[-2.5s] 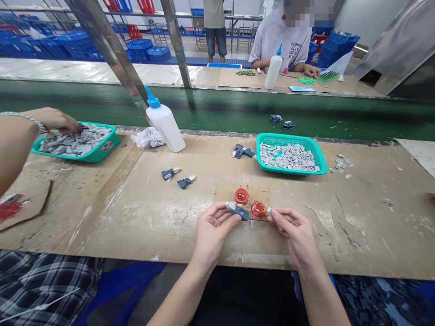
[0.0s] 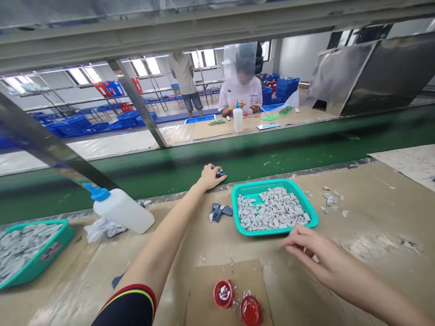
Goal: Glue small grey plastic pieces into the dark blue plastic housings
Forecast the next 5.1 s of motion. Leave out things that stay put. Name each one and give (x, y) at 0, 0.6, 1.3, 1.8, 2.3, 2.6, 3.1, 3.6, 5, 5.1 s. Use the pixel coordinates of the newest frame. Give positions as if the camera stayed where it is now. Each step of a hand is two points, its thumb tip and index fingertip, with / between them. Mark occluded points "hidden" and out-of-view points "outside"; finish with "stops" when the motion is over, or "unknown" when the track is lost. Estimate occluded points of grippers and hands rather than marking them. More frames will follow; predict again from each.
dark blue plastic housing: (220, 173) (209, 216) (219, 234) (203, 230) outside outside outside outside outside outside
dark blue plastic housing: hidden hidden hidden (191, 277) (191, 277) (191, 277) (191, 277) (191, 277) (191, 267) (189, 267)
small grey plastic piece: hidden hidden outside (264, 322) outside outside outside hidden hidden hidden
left hand: (227, 177)/(223, 171) (223, 216)/(221, 216) (234, 249)/(225, 227) (203, 233)/(207, 216) outside/(216, 320) outside outside outside (194, 265)/(204, 266) (192, 266)/(199, 262)
right hand: (289, 243)/(282, 248) (293, 294)/(300, 297) outside outside/(267, 322) outside outside outside (285, 317)/outside (252, 207)/(257, 210) (252, 205)/(256, 209)

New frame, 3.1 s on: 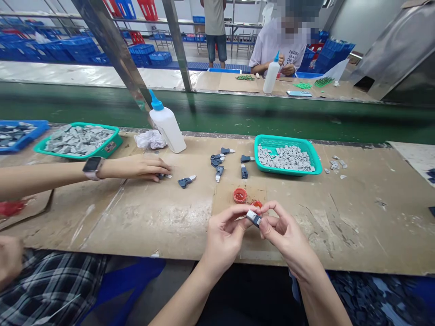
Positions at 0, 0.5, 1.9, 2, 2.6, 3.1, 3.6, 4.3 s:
dark blue plastic housing: (254, 217) (246, 203) (151, 189) stops
dark blue plastic housing: (219, 172) (219, 172) (217, 169) (217, 168) (193, 184) (204, 190) (236, 205) (246, 213)
small grey plastic piece: hidden hidden hidden hidden (266, 204) (261, 206) (261, 210) (251, 220)
left hand: (252, 218)/(256, 209) (249, 207)/(250, 193) (216, 173)/(223, 175) (215, 172)/(221, 171) (191, 182)/(197, 177) (208, 192)/(205, 180) (238, 210)/(235, 198) (249, 223)/(247, 201)
right hand: (258, 218)/(262, 216) (290, 181)/(288, 192) (264, 153)/(267, 156) (265, 151)/(267, 155) (268, 205)/(267, 206) (263, 208)/(263, 209) (264, 212)/(265, 213) (247, 219)/(253, 221)

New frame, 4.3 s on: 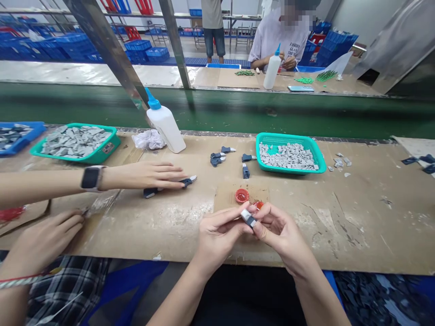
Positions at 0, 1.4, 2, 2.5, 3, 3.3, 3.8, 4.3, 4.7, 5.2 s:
dark blue plastic housing: (249, 218) (155, 170) stops
dark blue plastic housing: (215, 161) (214, 158) (209, 175) (214, 192) (229, 203) (233, 205) (237, 209) (252, 219) (256, 226) (209, 194)
small grey plastic piece: hidden (273, 190) (263, 207) (264, 209) (265, 209) (263, 209) (263, 210) (262, 220) (261, 228) hidden
left hand: (252, 227)/(249, 204) (210, 165)/(210, 159) (204, 172)/(204, 165) (211, 191)/(213, 184) (226, 202)/(224, 194) (230, 205)/(228, 197) (235, 209)/(233, 199) (253, 219)/(248, 208) (256, 227)/(256, 216) (214, 199)/(211, 185)
right hand: (250, 223)/(256, 225) (276, 190)/(273, 187) (266, 210)/(265, 210) (266, 212)/(266, 212) (268, 212)/(267, 212) (265, 212)/(264, 211) (266, 211)/(265, 211) (267, 222)/(267, 222) (260, 226)/(262, 222) (276, 156)/(272, 160)

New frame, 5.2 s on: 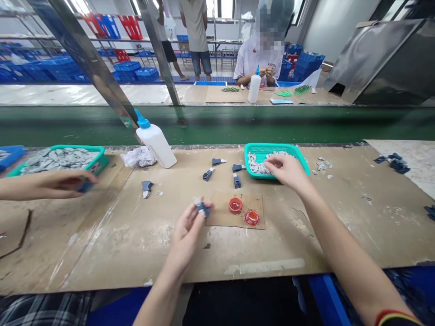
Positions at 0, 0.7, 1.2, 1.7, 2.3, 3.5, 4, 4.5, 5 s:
dark blue plastic housing: (202, 208) (175, 192) (161, 183) stops
dark blue plastic housing: (208, 174) (208, 174) (213, 173) (207, 183) (242, 217) (200, 206) (179, 198) (161, 191) (161, 191)
small grey plastic piece: hidden hidden (263, 213) (257, 214) (253, 220) hidden hidden hidden hidden
small grey plastic piece: hidden hidden hidden hidden hidden hidden hidden (257, 155) (266, 217)
left hand: (207, 213)/(204, 198) (173, 183)/(175, 170) (216, 176)/(216, 170) (208, 182)/(209, 174) (246, 220)/(241, 209) (201, 207)/(204, 196) (161, 191)/(166, 175) (214, 163)/(216, 155) (222, 167)/(221, 162)
right hand: (264, 165)/(261, 169) (267, 151)/(267, 152) (264, 215)/(264, 216) (258, 214)/(260, 216) (254, 219)/(256, 222) (271, 159)/(269, 157) (251, 157)/(252, 154) (257, 156)/(259, 157) (267, 218)/(267, 222)

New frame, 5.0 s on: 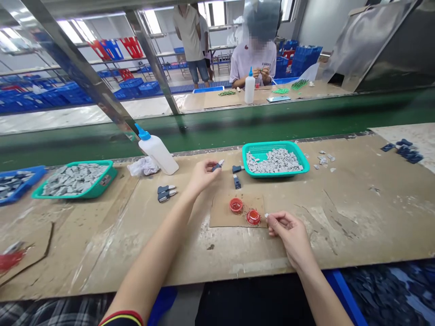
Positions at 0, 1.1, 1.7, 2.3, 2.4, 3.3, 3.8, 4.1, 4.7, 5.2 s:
dark blue plastic housing: (216, 167) (226, 219) (245, 227) (247, 235) (246, 231) (178, 221) (170, 211) (165, 205) stops
dark blue plastic housing: (237, 169) (237, 169) (237, 169) (237, 169) (237, 169) (237, 169) (237, 169) (236, 169) (209, 173) (213, 210)
small grey plastic piece: (266, 216) (258, 215) (253, 228) (254, 240) (252, 235) hidden hidden hidden hidden hidden
small grey plastic piece: hidden hidden hidden hidden hidden hidden hidden (273, 172) (261, 213) (257, 213)
left hand: (221, 169)/(220, 165) (230, 223)/(223, 216) (250, 233)/(242, 223) (252, 239)/(247, 231) (252, 237)/(248, 226) (180, 219)/(182, 213) (175, 198)/(181, 183) (234, 167)/(234, 161) (213, 175)/(214, 169) (215, 213)/(212, 204)
right hand: (266, 217)/(268, 221) (258, 215)/(260, 217) (253, 229)/(257, 230) (251, 237)/(259, 234) (251, 234)/(259, 236) (262, 160)/(260, 157) (252, 157)/(253, 157) (274, 172)/(272, 173) (262, 212)/(261, 212) (259, 214)/(259, 213)

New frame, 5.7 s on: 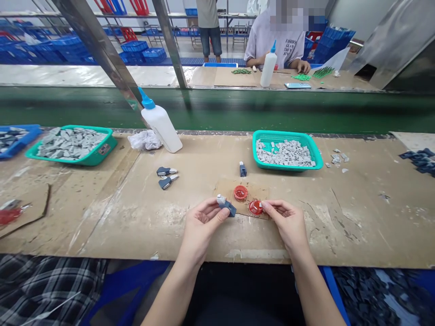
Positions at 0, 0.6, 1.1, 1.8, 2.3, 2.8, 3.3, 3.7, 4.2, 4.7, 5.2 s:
dark blue plastic housing: (227, 206) (232, 212) (242, 215) (253, 223) (255, 226) (245, 212) (169, 199) (164, 183) (158, 167) stops
dark blue plastic housing: (243, 169) (243, 169) (243, 169) (243, 169) (243, 169) (243, 169) (243, 169) (243, 169) (243, 169) (230, 157) (217, 164)
small grey plastic piece: (260, 204) (261, 205) (268, 213) (259, 227) (261, 227) (250, 216) hidden hidden hidden hidden hidden
left hand: (229, 209)/(225, 201) (234, 215)/(232, 205) (246, 218)/(239, 208) (251, 226)/(256, 215) (250, 230)/(257, 218) (252, 223)/(249, 199) (175, 199)/(173, 188) (152, 192)/(154, 172) (245, 158)/(232, 158) (231, 164)/(232, 158) (218, 157)/(222, 152)
right hand: (263, 204)/(263, 204) (264, 205)/(263, 204) (271, 213)/(271, 214) (257, 223)/(260, 229) (260, 223)/(261, 228) (257, 210)/(250, 223) (282, 149)/(280, 148) (268, 144)/(270, 144) (269, 202)/(266, 202) (260, 206)/(262, 207) (262, 206)/(265, 208)

